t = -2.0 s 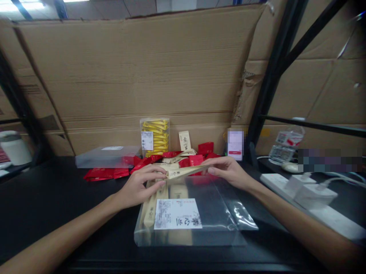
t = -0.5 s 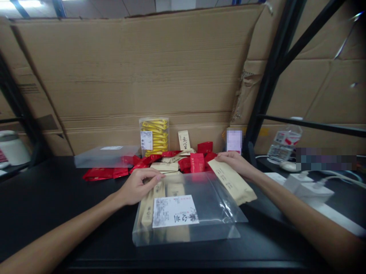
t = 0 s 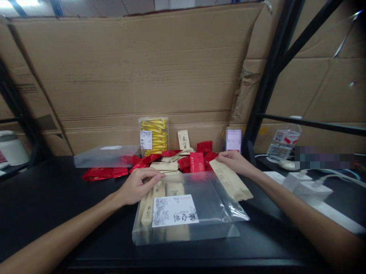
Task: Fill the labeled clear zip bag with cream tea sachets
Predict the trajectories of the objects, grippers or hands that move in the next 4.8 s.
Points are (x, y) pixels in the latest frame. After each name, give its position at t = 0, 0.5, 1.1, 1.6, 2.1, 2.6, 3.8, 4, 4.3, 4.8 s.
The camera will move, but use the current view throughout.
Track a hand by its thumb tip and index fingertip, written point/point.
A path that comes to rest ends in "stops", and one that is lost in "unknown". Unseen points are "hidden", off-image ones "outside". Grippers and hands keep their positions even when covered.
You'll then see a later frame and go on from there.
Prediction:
cream tea sachet: (230, 180) (231, 187) (227, 188) (220, 198) (198, 200) (187, 197) (193, 205) stops
right hand: (215, 160)/(221, 166) (213, 166)/(215, 172) (217, 173)/(216, 174) (223, 185)/(215, 181) (213, 187)/(200, 189) (216, 212)/(184, 180) (202, 212)/(202, 197) (199, 210)/(199, 195) (198, 210)/(190, 192) (201, 210)/(203, 195)

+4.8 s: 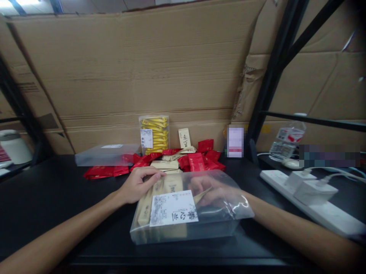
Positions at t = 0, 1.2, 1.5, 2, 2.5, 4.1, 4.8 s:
cream tea sachet: (193, 202) (198, 199) (199, 198) (202, 196) (201, 195) (182, 197) (176, 198)
left hand: (160, 176)/(166, 176) (160, 176)/(165, 175) (159, 175)/(165, 174) (159, 176)/(165, 174) (159, 175)/(164, 174) (160, 175)/(165, 175) (148, 163)/(156, 165)

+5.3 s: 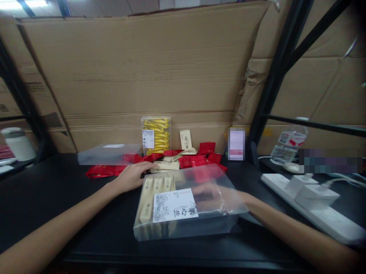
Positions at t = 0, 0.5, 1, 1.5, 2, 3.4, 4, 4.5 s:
labeled clear plastic bag: (186, 202) (189, 205) (190, 210) (190, 210) (190, 210) (186, 206) (184, 207) (185, 203)
cream tea sachet: (167, 165) (167, 165) (167, 166) (169, 160) (178, 167) (220, 201) (202, 213) (195, 183)
left hand: (152, 177)/(158, 167) (154, 172)/(157, 169) (156, 174)/(158, 168) (157, 168)/(158, 164) (163, 177)/(165, 165) (163, 183)/(166, 179) stops
right hand: (198, 213)/(180, 209) (222, 183)/(216, 189) (219, 157)/(218, 160) (212, 161)/(206, 162) (201, 177)/(191, 169) (227, 186)/(215, 180) (223, 211)/(213, 209) (205, 195)/(220, 190)

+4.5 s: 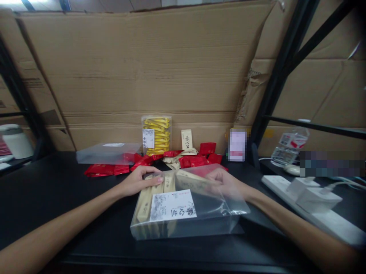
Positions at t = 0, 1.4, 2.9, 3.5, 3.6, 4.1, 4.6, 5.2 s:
labeled clear plastic bag: (184, 203) (188, 212) (186, 212) (184, 210) (184, 210) (184, 209) (184, 204) (184, 207)
cream tea sachet: (194, 183) (178, 200) (176, 197) stops
cream tea sachet: hidden (162, 172) (173, 180) (233, 165) (228, 173) (202, 185) (189, 178) (201, 201)
left hand: (162, 181)/(164, 177) (162, 176)/(163, 169) (162, 171)/(164, 180) (165, 176)/(167, 180) (164, 176)/(167, 180) stops
right hand: (205, 195)/(220, 191) (212, 230)/(185, 211) (199, 191)/(184, 181) (232, 153)/(226, 148) (227, 158)/(222, 156) (219, 190)/(216, 192) (202, 180)/(195, 173) (209, 218)/(189, 197)

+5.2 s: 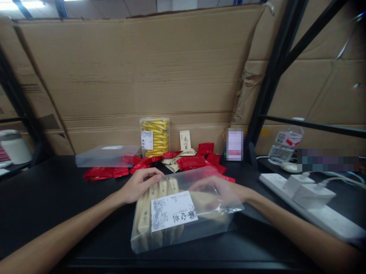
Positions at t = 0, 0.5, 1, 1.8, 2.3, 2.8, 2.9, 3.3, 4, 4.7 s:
labeled clear plastic bag: (184, 209) (184, 209) (182, 209) (184, 208) (183, 210) (184, 210) (183, 215) (184, 215) (184, 223) (184, 223)
cream tea sachet: (200, 202) (203, 205) (193, 198) (189, 198) (187, 207) (195, 225) stops
left hand: (163, 177)/(166, 180) (163, 177)/(166, 181) (163, 177)/(166, 181) (162, 177)/(165, 180) (162, 178)/(166, 181) (163, 181)/(167, 181) (164, 182)/(168, 182) (164, 181)/(168, 183) (153, 160)/(156, 170) (166, 178)/(175, 168)
right hand: (208, 218)/(189, 198) (212, 223)/(198, 210) (197, 205)/(191, 194) (199, 194)/(191, 182) (207, 232)/(184, 200) (213, 194)/(211, 201) (219, 179)/(221, 187) (218, 163)/(214, 164) (208, 165)/(202, 161) (202, 176)/(194, 165)

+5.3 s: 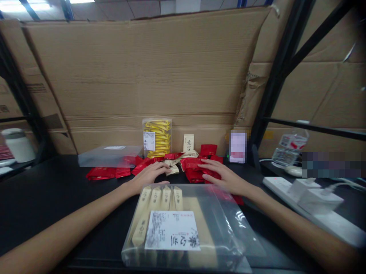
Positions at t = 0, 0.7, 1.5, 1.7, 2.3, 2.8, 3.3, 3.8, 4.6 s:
labeled clear plastic bag: (186, 227) (186, 227) (186, 227) (186, 226) (167, 203) (169, 204) (169, 205) (168, 204) (167, 208)
cream tea sachet: (173, 162) (171, 162) (187, 178) (197, 165) (225, 170) (203, 190) (204, 202) (199, 189) (200, 200)
left hand: (169, 183)/(172, 175) (161, 173)/(164, 172) (167, 177)/(160, 179) (170, 197)/(174, 182) (155, 185)/(158, 181) (156, 184)/(159, 182) (157, 184)/(160, 182) (157, 183)/(159, 181) (159, 179)/(156, 185)
right hand: (204, 178)/(197, 167) (210, 171)/(207, 176) (200, 184)/(193, 182) (207, 168)/(204, 172) (227, 154)/(228, 159) (210, 184)/(206, 187) (210, 193)/(221, 207) (207, 180)/(205, 192) (208, 196)/(205, 194)

